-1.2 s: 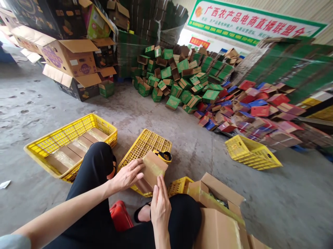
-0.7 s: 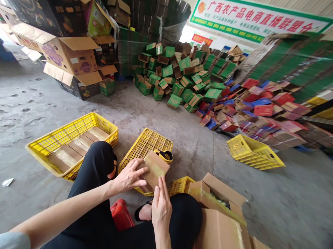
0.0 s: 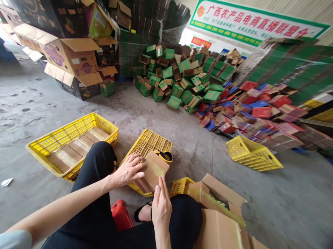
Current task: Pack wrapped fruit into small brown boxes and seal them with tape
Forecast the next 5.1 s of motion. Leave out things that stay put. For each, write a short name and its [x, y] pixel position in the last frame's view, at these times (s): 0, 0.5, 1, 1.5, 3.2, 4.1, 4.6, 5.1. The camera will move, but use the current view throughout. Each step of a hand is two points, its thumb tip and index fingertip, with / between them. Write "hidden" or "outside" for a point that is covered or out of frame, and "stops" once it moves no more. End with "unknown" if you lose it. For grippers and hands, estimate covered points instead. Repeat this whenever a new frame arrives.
small brown taped cardboard box: [152, 172] [153, 172] [153, 172] [153, 171] [145, 176] [145, 175] stops
left hand: [145, 177]/[148, 166] [146, 184]/[150, 171] [145, 186]/[150, 172] [148, 187]/[153, 172] [129, 165]/[128, 161] [141, 180]/[141, 167] [134, 176]/[135, 165] [131, 173]/[129, 160]
right hand: [157, 188]/[160, 176] [158, 188]/[160, 176] [157, 188]/[160, 176] [155, 184]/[157, 172] [161, 181]/[163, 176] [148, 179]/[154, 173] [142, 180]/[146, 171] [134, 171]/[136, 164]

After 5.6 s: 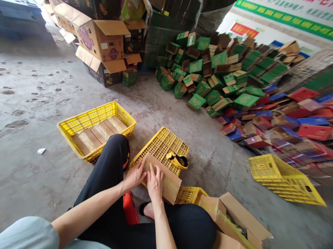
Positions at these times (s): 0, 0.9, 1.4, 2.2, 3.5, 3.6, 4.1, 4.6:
left hand: [145, 171]/[145, 159] [153, 190]/[157, 179] [151, 177]/[152, 165] [149, 176]/[151, 164] [158, 193]/[159, 176] [161, 199]/[162, 182] [161, 204]/[165, 186] [147, 179]/[147, 165]
right hand: [149, 172]/[151, 163] [157, 185]/[163, 175] [157, 183]/[162, 174] [171, 191]/[176, 185] [170, 202]/[174, 198] stops

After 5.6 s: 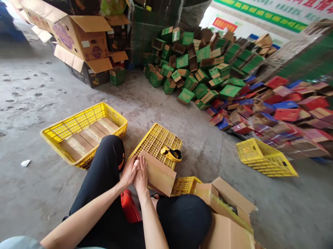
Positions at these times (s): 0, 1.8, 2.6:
small brown taped cardboard box: [156, 173] [164, 179] [166, 177]
left hand: [137, 161]/[138, 156] [177, 215]/[181, 189] [163, 181]/[164, 164]

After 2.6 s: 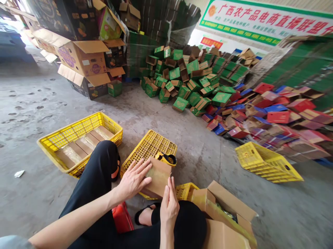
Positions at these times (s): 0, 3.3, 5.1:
small brown taped cardboard box: [155, 178] [148, 175] [147, 173]
left hand: [151, 181]/[153, 165] [134, 172]/[130, 161] [140, 172]/[136, 154]
right hand: [166, 188]/[168, 178] [168, 180]/[171, 170] [147, 192]/[154, 166]

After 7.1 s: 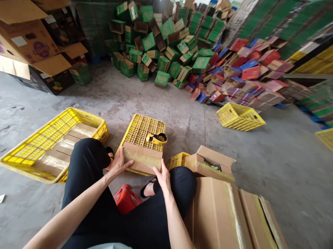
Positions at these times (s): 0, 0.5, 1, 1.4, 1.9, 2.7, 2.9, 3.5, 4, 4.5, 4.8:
left hand: [132, 160]/[123, 146] [130, 157]/[123, 145] [132, 158]/[122, 145] [132, 160]/[126, 147] [135, 171]/[137, 159] [132, 173]/[128, 154] [135, 175]/[132, 158] [135, 158]/[135, 149] [138, 163]/[139, 154] [137, 161]/[137, 152] [134, 158]/[133, 149]

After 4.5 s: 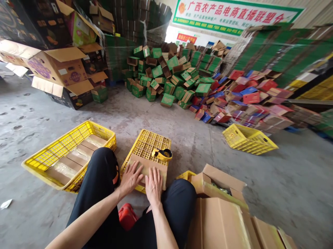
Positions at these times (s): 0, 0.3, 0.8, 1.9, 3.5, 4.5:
left hand: [142, 175]/[142, 166] [139, 172]/[139, 163] [143, 177]/[147, 171] [138, 173]/[135, 162] [130, 161]/[133, 162] [162, 185]/[160, 166]
right hand: [148, 177]/[150, 168] [155, 176]/[158, 169] [147, 180]/[144, 172] [154, 177]/[162, 171] [158, 178]/[167, 174] [161, 177]/[160, 165]

